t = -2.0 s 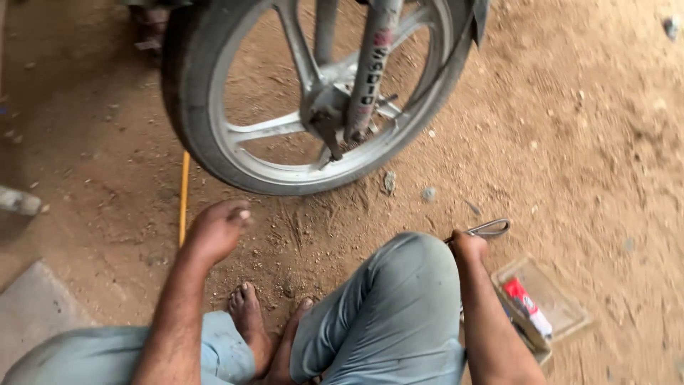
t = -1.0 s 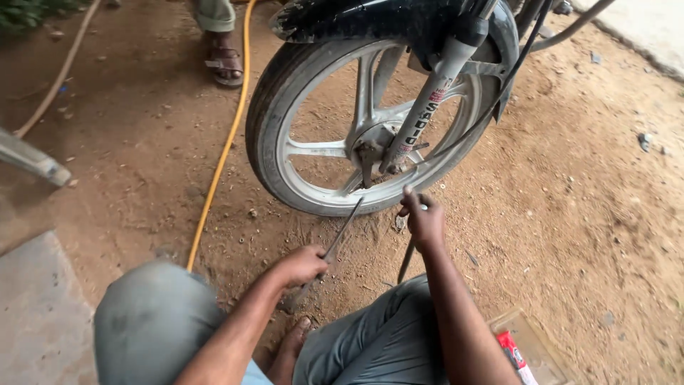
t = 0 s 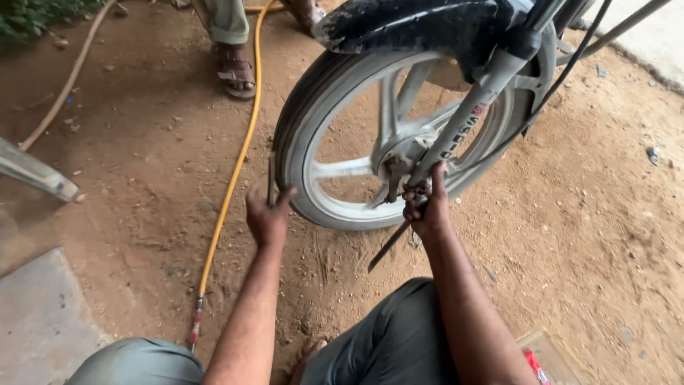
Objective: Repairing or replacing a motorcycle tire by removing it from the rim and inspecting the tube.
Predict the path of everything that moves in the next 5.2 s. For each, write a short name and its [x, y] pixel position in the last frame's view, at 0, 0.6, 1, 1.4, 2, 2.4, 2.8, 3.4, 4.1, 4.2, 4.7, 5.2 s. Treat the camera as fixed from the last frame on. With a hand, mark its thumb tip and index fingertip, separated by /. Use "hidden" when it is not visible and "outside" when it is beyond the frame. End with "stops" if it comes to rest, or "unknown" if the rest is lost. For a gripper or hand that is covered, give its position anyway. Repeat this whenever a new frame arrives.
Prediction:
metal tire lever with loop handle: [270, 198] [287, 260] [311, 268] [323, 289] [274, 251] [270, 222] [293, 220] [266, 204] [247, 182] [238, 169] [277, 190] [267, 179]
straight steel tire lever: [398, 235] [413, 236] [407, 259] [464, 241] [469, 122] [447, 53] [424, 61] [442, 100] [440, 118] [440, 120] [437, 119] [440, 128]
left hand: [298, 190]/[259, 187] [281, 226]/[287, 228] [311, 249]/[320, 256] [332, 307]/[336, 286] [254, 310]/[269, 247] [247, 271]/[260, 216] [269, 277]/[277, 219] [259, 228]/[278, 195] [262, 207]/[261, 176] [249, 181]/[251, 165] [285, 209]/[288, 174] [275, 202]/[303, 168]
right hand: [444, 165]/[415, 189] [450, 166]/[420, 188] [411, 234]/[416, 234] [490, 248]/[479, 242] [520, 147]/[509, 133] [485, 70]/[476, 65] [453, 75]/[462, 77] [463, 118]/[475, 118] [458, 151]/[480, 147] [457, 155]/[477, 146] [451, 148]/[469, 144] [453, 157]/[463, 149]

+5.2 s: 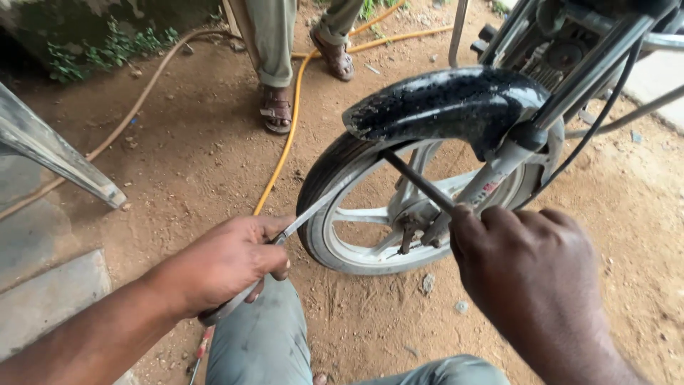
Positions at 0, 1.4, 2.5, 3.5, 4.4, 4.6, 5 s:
metal tire lever with loop handle: [279, 238] [295, 233] [306, 232] [292, 233] [306, 241] [320, 239] [323, 245]
straight steel tire lever: [447, 203] [381, 353] [403, 308] [530, 241] [544, 240] [505, 257] [439, 214]
left hand: [285, 264]/[314, 227] [294, 261]/[297, 225] [310, 276]/[300, 235] [288, 285]/[281, 243] [313, 285]/[301, 252] [327, 282]/[315, 248] [337, 285]/[321, 252]
right hand: [458, 233]/[468, 224] outside/[407, 376] [415, 335]/[417, 324] [535, 272]/[539, 264] [553, 279]/[562, 268] [515, 319]/[524, 301] [476, 257]/[470, 234]

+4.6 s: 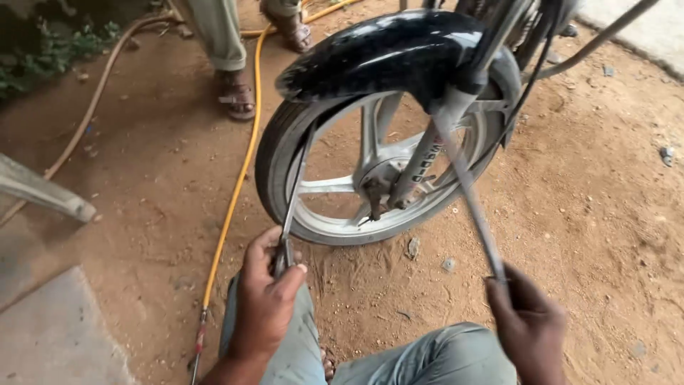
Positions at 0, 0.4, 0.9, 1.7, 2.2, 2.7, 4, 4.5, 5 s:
metal tire lever with loop handle: [287, 222] [292, 229] [293, 230] [288, 223] [289, 223] [328, 210] [348, 200] [344, 179] [344, 182]
straight steel tire lever: [479, 219] [405, 182] [395, 170] [361, 203] [362, 203] [368, 194] [391, 206] [438, 214] [476, 152]
motorcycle front wheel with tire: [382, 174] [382, 174] [382, 174] [382, 174] [382, 174] [382, 174] [395, 175] [384, 169] [386, 173]
left hand: [299, 266]/[283, 233] [310, 267]/[290, 236] [308, 268]/[290, 236] [300, 261]/[284, 220] [305, 263]/[286, 220] [348, 242]/[323, 224] [369, 209]/[337, 175] [348, 179]/[337, 184] [348, 181]/[337, 181]
right hand: [492, 280]/[501, 261] [446, 222]/[439, 199] [437, 204]/[425, 173] [373, 256]/[388, 230] [378, 261]/[384, 238] [379, 242]/[384, 244] [379, 247]/[384, 252] [412, 220]/[402, 240] [439, 159]/[433, 161]

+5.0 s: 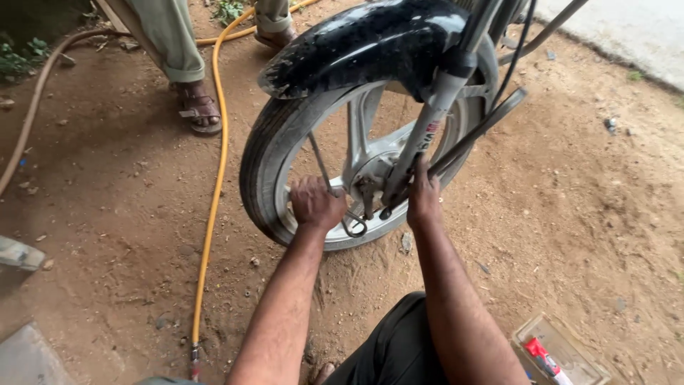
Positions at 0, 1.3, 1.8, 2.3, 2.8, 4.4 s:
metal tire lever with loop handle: [330, 189] [317, 226] [316, 230] [318, 227] [336, 224] [324, 239]
straight steel tire lever: [460, 148] [481, 261] [530, 271] [499, 253] [410, 178] [265, 64]
left hand: [334, 188]/[322, 189] [336, 225]/[326, 197] [334, 226]/[326, 198] [334, 223]/[323, 197] [351, 221]/[333, 194] [336, 229]/[329, 218]
right hand: [426, 158]/[418, 159] [486, 241]/[487, 243] [543, 313]/[545, 296] [517, 269]/[516, 263] [460, 187]/[442, 166] [418, 68]/[440, 87]

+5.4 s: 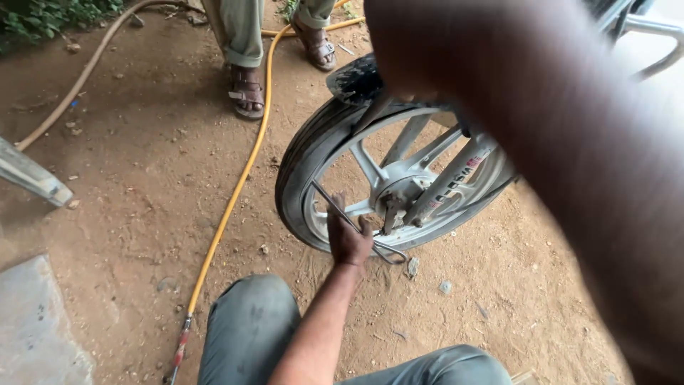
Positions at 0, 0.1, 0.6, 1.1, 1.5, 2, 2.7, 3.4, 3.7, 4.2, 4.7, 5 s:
metal tire lever with loop handle: [357, 227] [359, 233] [364, 222] [364, 219] [367, 222] [368, 219] [354, 239] [343, 228] [344, 221] [356, 226] [366, 241] [366, 254]
straight steel tire lever: [376, 107] [382, 129] [405, 215] [397, 206] [416, 207] [376, 202] [424, 202] [581, 250] [531, 178] [514, 154] [549, 156] [525, 144]
motorcycle front wheel with tire: [400, 190] [400, 190] [400, 190] [400, 190] [400, 190] [400, 190] [400, 190] [400, 190] [383, 193] [406, 168] [417, 189] [413, 198]
left hand: [363, 220]/[340, 197] [367, 217]/[348, 195] [371, 214]/[366, 202] [388, 220]/[374, 197] [383, 227]/[374, 196] [387, 228]/[372, 197] [374, 239]/[359, 210] [365, 228]/[342, 212] [363, 221]/[340, 201] [363, 215]/[346, 198] [373, 234]/[363, 214] [376, 241]/[363, 217]
right hand: [435, 68]/[452, 107] [436, 75]/[451, 120] [427, 258]/[438, 246] [405, 246]/[410, 246] [431, 237]/[432, 231] [376, 254]/[378, 253] [454, 246]/[454, 249] [491, 243]/[470, 272] [496, 161]/[466, 165] [490, 147]/[458, 149] [508, 148]/[480, 157] [489, 183]/[486, 186]

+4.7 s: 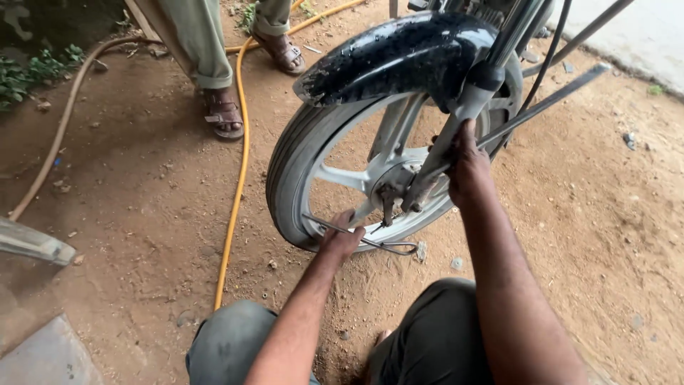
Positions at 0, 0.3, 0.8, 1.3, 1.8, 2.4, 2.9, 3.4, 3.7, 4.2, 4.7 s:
metal tire lever with loop handle: [358, 237] [361, 249] [338, 258] [334, 265] stops
straight steel tire lever: [513, 123] [487, 117] [398, 182] [374, 210] [271, 235] [227, 125] [310, 175] [301, 219] [297, 241] [355, 246] [360, 231]
motorcycle front wheel with tire: [393, 180] [394, 186] [414, 184] [403, 181] stops
left hand: [364, 229]/[351, 212] [368, 235]/[351, 214] [343, 240]/[334, 241] [339, 260]/[340, 279] [239, 302]/[239, 272] [216, 136]/[217, 128] [300, 184]/[296, 171] [318, 212]/[216, 126] [291, 189]/[252, 175] [314, 196]/[260, 180] [313, 193]/[262, 180]
right hand: [473, 123]/[450, 135] [460, 161]/[460, 164] [390, 184]/[383, 207] [398, 185]/[366, 210] [310, 172]/[288, 199] [340, 105]/[339, 110] [333, 107]/[332, 114] [292, 207]/[260, 209] [292, 214]/[283, 220] [360, 300]/[349, 282] [363, 280]/[362, 268]

